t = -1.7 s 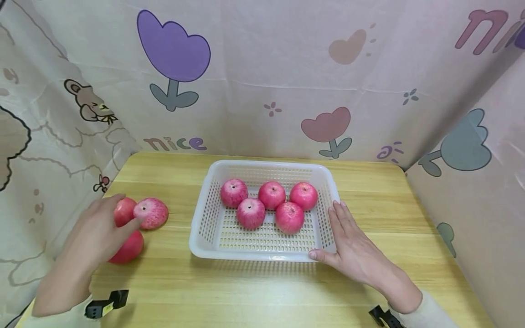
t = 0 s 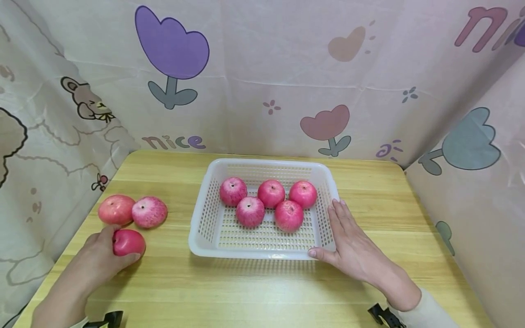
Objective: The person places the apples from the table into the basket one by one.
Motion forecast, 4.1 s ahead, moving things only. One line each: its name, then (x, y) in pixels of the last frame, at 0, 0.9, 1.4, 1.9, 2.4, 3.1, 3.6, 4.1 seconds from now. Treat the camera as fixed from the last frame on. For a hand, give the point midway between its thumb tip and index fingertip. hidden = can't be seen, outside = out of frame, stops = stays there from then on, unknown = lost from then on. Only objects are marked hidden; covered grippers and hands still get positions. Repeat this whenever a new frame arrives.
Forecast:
deep red apple: (128, 244) (129, 234) (173, 211) (215, 210) (229, 224) (231, 230) stops
left hand: (118, 241) (121, 234) (169, 213) (210, 212) (222, 225) (227, 231) stops

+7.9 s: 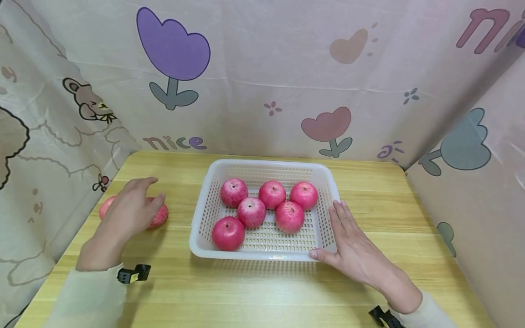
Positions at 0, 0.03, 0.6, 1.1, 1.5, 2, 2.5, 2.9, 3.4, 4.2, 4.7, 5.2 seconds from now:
pink streaked apple: (155, 213) (155, 213) (155, 213) (155, 213) (157, 211) (159, 213) (161, 214) (161, 214) (162, 209) (180, 197) (210, 200) (242, 213)
left hand: (151, 187) (150, 187) (144, 194) (147, 200) (149, 204) (152, 209) (154, 211) (155, 213) (156, 208) (175, 196) (206, 200) (240, 215)

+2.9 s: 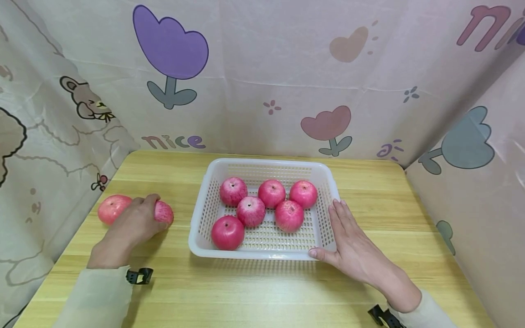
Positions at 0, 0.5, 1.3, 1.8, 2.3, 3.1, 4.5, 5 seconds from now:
pink streaked apple: (160, 213) (161, 208) (179, 196) (209, 199) (241, 212) (261, 227) (266, 235) (266, 234)
left hand: (154, 212) (155, 208) (174, 195) (205, 199) (239, 214) (263, 230) (266, 234) (266, 234)

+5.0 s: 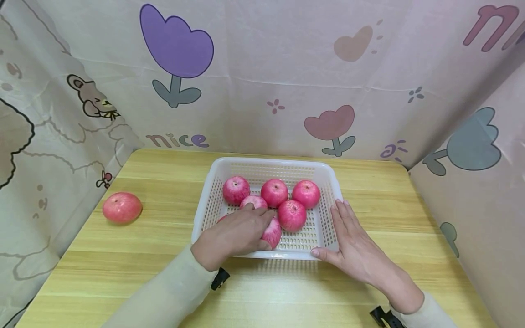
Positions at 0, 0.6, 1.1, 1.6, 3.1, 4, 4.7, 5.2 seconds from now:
left hand: (268, 233) (271, 236) (272, 235) (272, 235) (269, 233) (261, 228) (246, 222) (210, 205)

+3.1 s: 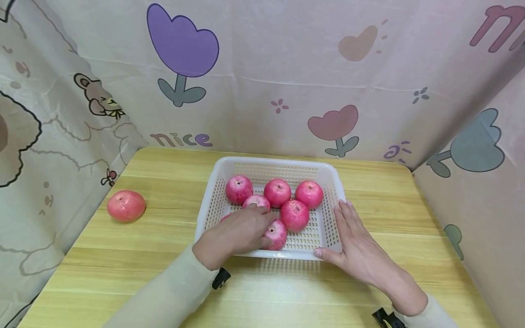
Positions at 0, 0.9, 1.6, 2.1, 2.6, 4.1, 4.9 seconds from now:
left hand: (272, 233) (263, 227) (249, 221) (213, 204) (164, 180) (125, 198) (120, 205)

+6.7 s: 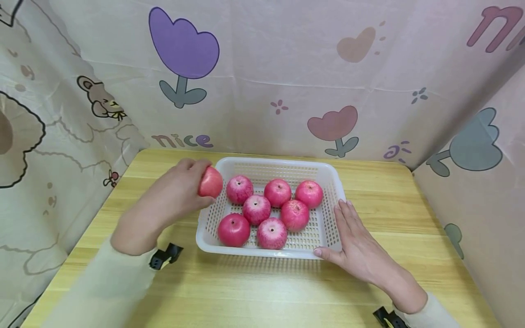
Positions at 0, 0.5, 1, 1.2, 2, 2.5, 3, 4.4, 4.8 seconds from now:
orange-red apple: (208, 182) (258, 190) (298, 212) (308, 217) (321, 235) (321, 236) (321, 236) stops
left hand: (205, 183) (256, 191) (296, 211) (305, 219) (321, 235) (324, 236) (322, 236) (246, 219) (222, 219)

